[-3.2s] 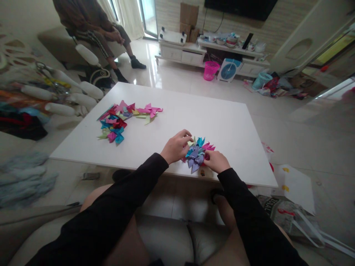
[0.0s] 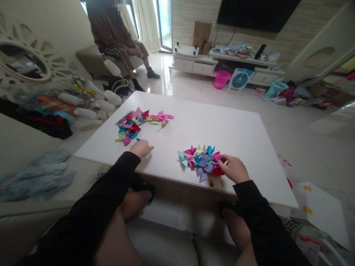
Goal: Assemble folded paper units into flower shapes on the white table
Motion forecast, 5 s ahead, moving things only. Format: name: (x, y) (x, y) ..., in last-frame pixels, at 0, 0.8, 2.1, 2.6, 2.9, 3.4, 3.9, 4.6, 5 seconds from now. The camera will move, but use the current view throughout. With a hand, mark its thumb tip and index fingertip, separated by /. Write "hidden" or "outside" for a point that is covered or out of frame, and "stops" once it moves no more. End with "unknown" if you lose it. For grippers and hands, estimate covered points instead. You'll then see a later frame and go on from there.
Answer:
blue folded paper unit: (138, 140) (209, 157) (261, 177) stops
left hand: (154, 147)/(149, 148) (198, 165)/(201, 167) (188, 148)/(193, 147) (150, 145)/(142, 142) (139, 149)/(133, 146) (138, 151)/(132, 147) (139, 146)/(129, 139) (139, 149)/(129, 141) (141, 146)/(129, 137)
right hand: (219, 161)/(219, 163) (207, 160)/(206, 160) (257, 162)/(256, 162) (238, 151)/(238, 152) (235, 150)/(234, 152) (235, 150)/(234, 151) stops

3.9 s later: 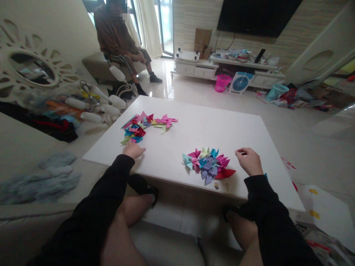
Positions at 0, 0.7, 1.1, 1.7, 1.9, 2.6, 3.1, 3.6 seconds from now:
pink folded paper unit: (132, 142) (130, 141) (131, 143) (192, 138) (209, 149) (252, 153) (277, 184) (275, 186)
left hand: (145, 149)/(134, 142) (144, 152)/(135, 144) (147, 149)/(135, 141) (177, 141)/(187, 139) (188, 146)/(202, 148) (194, 144)/(205, 146) (192, 142)/(203, 145) (190, 142)/(198, 143)
right hand: (237, 152)/(236, 153) (236, 152)/(236, 154) (236, 152)/(236, 154) (222, 151)/(221, 151) (213, 155)/(212, 152) (250, 154)/(249, 155) (278, 183)/(279, 186) (271, 173)/(272, 175)

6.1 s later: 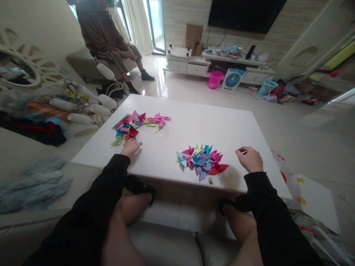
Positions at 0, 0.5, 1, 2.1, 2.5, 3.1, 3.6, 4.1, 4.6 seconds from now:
blue folded paper unit: (150, 138) (170, 137) (202, 153) (204, 157) (211, 152) (258, 171) (260, 169) (256, 166) (255, 166)
right hand: (237, 151)/(238, 153) (228, 149)/(227, 151) (206, 156)/(204, 151) (203, 160)/(199, 160) (208, 155)/(206, 156) (262, 182)/(259, 180) (260, 179)/(258, 178) (258, 178)/(258, 177) (264, 176)/(265, 172)

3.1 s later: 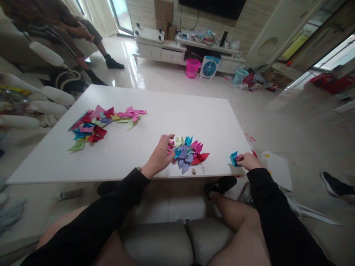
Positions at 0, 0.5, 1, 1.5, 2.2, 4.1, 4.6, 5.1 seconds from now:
red folded paper unit: (93, 138) (93, 138) (93, 138) (93, 138) (93, 138) hidden (178, 141) (179, 148)
right hand: (238, 163)/(236, 163) (237, 161)/(235, 160) (235, 160)/(235, 160) (240, 158)/(241, 155) unknown

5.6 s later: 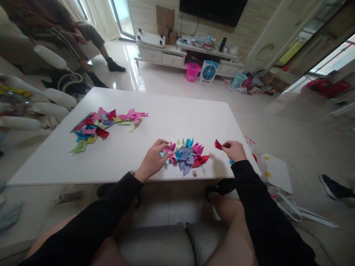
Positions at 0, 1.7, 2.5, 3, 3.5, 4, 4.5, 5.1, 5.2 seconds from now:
red folded paper unit: (218, 145) hidden hidden (225, 157) stops
light green folded paper unit: (79, 148) hidden hidden (171, 142) (176, 145) stops
right hand: (222, 147)/(221, 148) (214, 147)/(214, 147) (213, 145)/(213, 146) (191, 148)/(188, 144) (183, 156)/(179, 152) stops

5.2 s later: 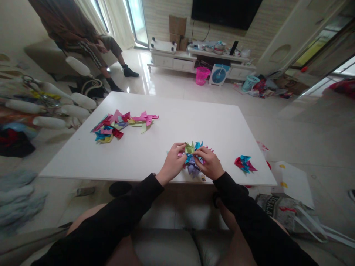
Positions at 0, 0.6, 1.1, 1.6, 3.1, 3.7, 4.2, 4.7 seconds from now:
light green folded paper unit: (189, 149) (189, 149) (220, 141) (258, 159) (255, 163) stops
yellow folded paper unit: (107, 139) (107, 139) (107, 139) (107, 139) (107, 139) (121, 133) (135, 128) (194, 143)
left hand: (186, 155)/(191, 147) (186, 155)/(190, 147) (185, 155)/(188, 148) (185, 154)/(187, 148) (115, 143)/(110, 139) unknown
right hand: (195, 157)/(191, 157) (196, 157)/(192, 157) (228, 146)/(226, 145) (263, 163)/(263, 162) (216, 145)/(216, 146) (218, 146)/(217, 147) (212, 145)/(211, 146) (198, 149)/(195, 143)

